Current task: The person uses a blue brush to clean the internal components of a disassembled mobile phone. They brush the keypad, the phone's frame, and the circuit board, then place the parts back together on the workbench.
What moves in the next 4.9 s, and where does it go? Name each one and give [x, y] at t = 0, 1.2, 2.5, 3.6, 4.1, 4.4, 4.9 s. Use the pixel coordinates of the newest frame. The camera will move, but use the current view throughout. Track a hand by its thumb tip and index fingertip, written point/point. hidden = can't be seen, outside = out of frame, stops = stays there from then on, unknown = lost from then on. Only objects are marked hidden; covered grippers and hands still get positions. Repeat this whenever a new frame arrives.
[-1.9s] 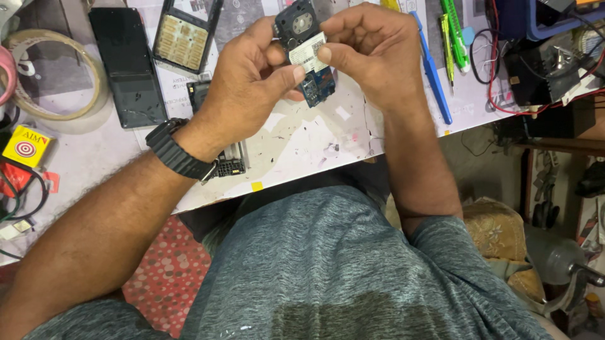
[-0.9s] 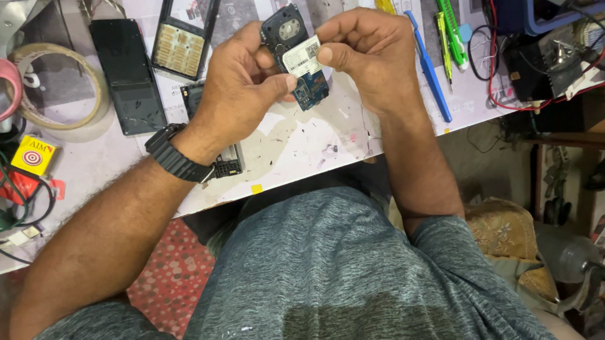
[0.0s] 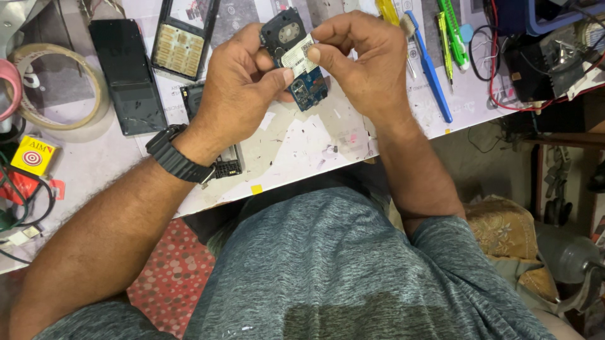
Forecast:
left hand: [291, 71]/[291, 41] [291, 66]/[285, 44] [285, 61]/[286, 30] [277, 51]/[283, 33] [272, 50]/[281, 31] stops
right hand: [311, 49]/[317, 36] [300, 50]/[310, 39] [312, 52]/[308, 29] [311, 60]/[306, 28] [305, 67]/[303, 24] [305, 67]/[304, 26] [304, 67]/[304, 34]

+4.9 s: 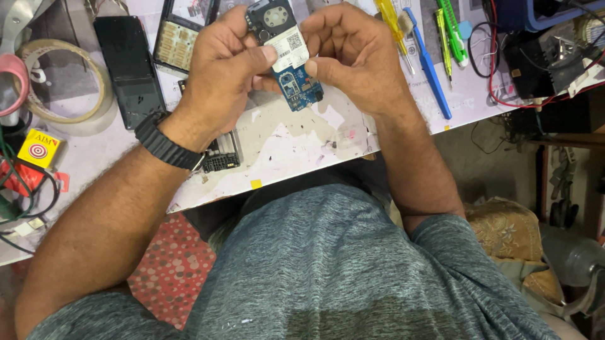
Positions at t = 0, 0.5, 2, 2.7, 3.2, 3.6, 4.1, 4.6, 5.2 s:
blue phone circuit board with white label and black speaker: [286, 53] [283, 43] [288, 40] [293, 49] [294, 55] [296, 60] [293, 68] stops
left hand: [273, 49]/[281, 30] [276, 47]/outside [280, 50]/[283, 16] [287, 57]/[287, 16] [285, 55]/[283, 22] [288, 60]/[282, 30] [285, 63]/[279, 43] [287, 62]/[276, 46] [288, 61]/[278, 40]
right hand: [305, 64]/[305, 31] [297, 55]/[306, 28] [300, 55]/[314, 35] [304, 42]/[308, 25] [304, 43]/[302, 30] [306, 48]/[300, 40] [303, 56]/[298, 52] [299, 61]/[298, 56] [303, 56]/[303, 52]

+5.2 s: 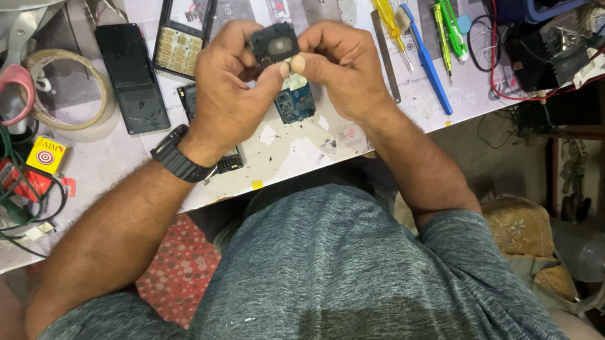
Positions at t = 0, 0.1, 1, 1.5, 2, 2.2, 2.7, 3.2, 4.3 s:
blue phone circuit board with white label and black speaker: [286, 75] [290, 61] [288, 56] [287, 60] [289, 59] [292, 62] [290, 68] [291, 73] [287, 59]
left hand: [282, 65]/[271, 45] [277, 65]/[271, 41] [279, 60]/[269, 47] [280, 62]/[266, 56] [282, 66]/[271, 54] [285, 68]/[273, 57] [276, 62]/[266, 69] [278, 65]/[270, 72] [286, 66]/[270, 60]
right hand: [298, 60]/[298, 55] [307, 50]/[305, 45] [299, 70]/[296, 55] [298, 73]/[300, 58] [305, 55]/[303, 51] [307, 51]/[308, 52] [300, 59]/[308, 61] [300, 63]/[308, 63] [290, 79]/[295, 60]

